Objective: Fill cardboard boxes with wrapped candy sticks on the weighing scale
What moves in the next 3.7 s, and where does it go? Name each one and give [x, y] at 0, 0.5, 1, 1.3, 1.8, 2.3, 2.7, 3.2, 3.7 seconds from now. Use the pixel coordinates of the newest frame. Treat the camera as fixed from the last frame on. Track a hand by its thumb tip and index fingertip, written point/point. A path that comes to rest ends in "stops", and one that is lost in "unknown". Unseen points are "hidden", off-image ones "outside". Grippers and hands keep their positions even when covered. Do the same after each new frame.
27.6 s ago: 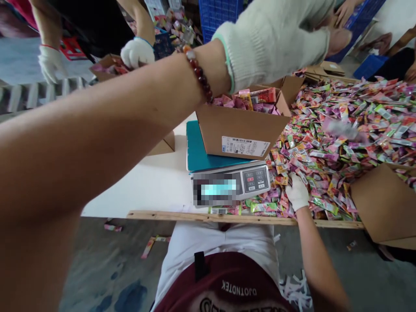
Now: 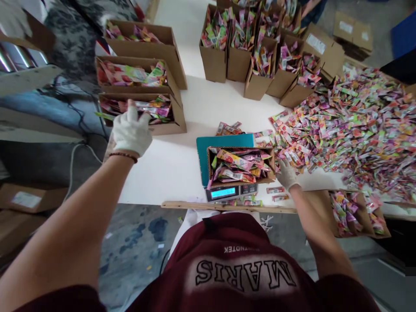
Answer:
cardboard box of candy sticks: [240, 166] [240, 166] [240, 166] [240, 166] [240, 166] [244, 171] [244, 165] [251, 175] [253, 180]
few wrapped candy sticks: hidden hidden hidden hidden hidden hidden [292, 173] [288, 167] [323, 165]
left hand: [152, 128]/[148, 117] [176, 193]/[176, 189] [236, 162]/[238, 160] [256, 163]/[254, 155] [281, 164]/[279, 150] [217, 179]/[213, 172] [228, 174]/[214, 172] [234, 171]/[228, 174] [258, 192]/[259, 181]

